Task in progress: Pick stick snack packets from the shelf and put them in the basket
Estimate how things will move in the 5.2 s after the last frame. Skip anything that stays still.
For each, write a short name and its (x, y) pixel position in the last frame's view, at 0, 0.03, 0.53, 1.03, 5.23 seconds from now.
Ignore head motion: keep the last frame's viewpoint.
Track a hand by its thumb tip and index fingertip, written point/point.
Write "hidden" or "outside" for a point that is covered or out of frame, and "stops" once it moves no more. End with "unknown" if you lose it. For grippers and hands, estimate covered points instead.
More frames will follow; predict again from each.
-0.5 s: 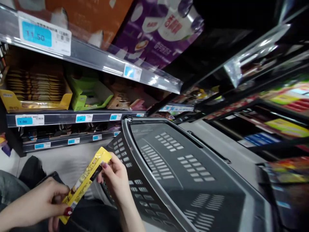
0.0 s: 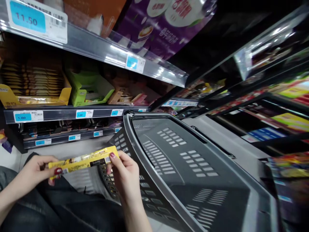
yellow stick snack packet: (83, 162) (83, 159) (76, 162) (83, 181) hidden
left hand: (62, 169)/(63, 170) (59, 165)/(61, 165) (44, 158)/(46, 152) (38, 181)/(40, 185) (65, 153)/(76, 174)
right hand: (110, 153)/(107, 158) (109, 153)/(106, 159) (106, 168)/(104, 167) (116, 173)/(117, 177) (55, 99)/(38, 91)

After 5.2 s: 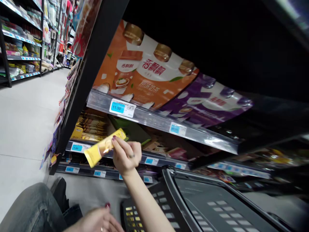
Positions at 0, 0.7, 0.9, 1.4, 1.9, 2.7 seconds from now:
yellow stick snack packet: (105, 146) outside outside (127, 223) (121, 218) (128, 218)
left hand: (107, 195)/(120, 229) outside outside (115, 222)/(107, 214) (105, 195)/(97, 206) (106, 201)/(103, 204)
right hand: (115, 145)/(109, 139) (144, 224)/(137, 208) (145, 224)/(134, 215) (155, 229)/(143, 222) (147, 230)/outside outside/(152, 223)

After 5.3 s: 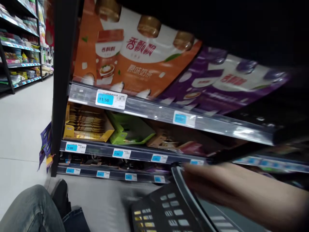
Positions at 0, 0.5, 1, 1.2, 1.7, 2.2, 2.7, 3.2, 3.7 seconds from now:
yellow stick snack packet: hidden hidden (100, 163) (110, 225) outside outside outside (118, 217) outside

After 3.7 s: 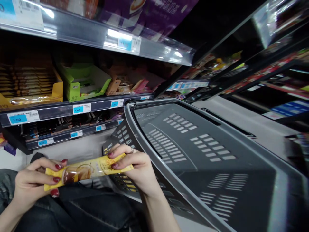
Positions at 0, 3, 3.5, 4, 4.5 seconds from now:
yellow stick snack packet: hidden hidden hidden (41, 147) (83, 162)
right hand: (113, 167)/(116, 168) (29, 78)/(26, 77) (33, 75)/(31, 74) (59, 140)/(39, 133) (87, 162)/(86, 146)

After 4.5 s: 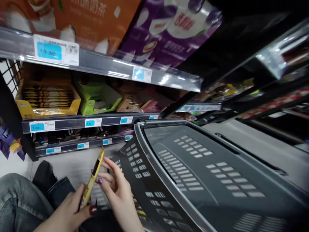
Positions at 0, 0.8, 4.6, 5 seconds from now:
yellow stick snack packet: (93, 178) (95, 187) hidden hidden
yellow stick snack packet: hidden hidden (54, 108) (78, 185)
left hand: (93, 208)/(91, 198) (100, 220)/(95, 212) unknown
right hand: (99, 178)/(99, 161) (100, 166)/(97, 168) (63, 97)/(63, 100) (90, 181)/(80, 181)

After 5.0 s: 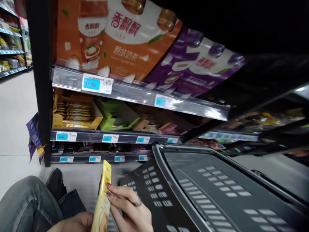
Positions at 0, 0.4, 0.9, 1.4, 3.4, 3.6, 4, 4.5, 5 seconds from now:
yellow stick snack packet: (102, 201) (107, 210) (110, 218) (105, 222) (141, 210) hidden hidden hidden hidden
left hand: outside (114, 226)/(113, 220) outside/(107, 231) (114, 231)/(107, 227) (89, 177)/(91, 176) (93, 182)/(97, 184) (97, 193)/(101, 197) (96, 193)/(100, 197) (102, 201)/(104, 205)
right hand: (112, 200)/(107, 197) (118, 195)/(112, 187) (116, 197)/(116, 195) (111, 191)/(112, 191) (162, 213)/(159, 218) unknown

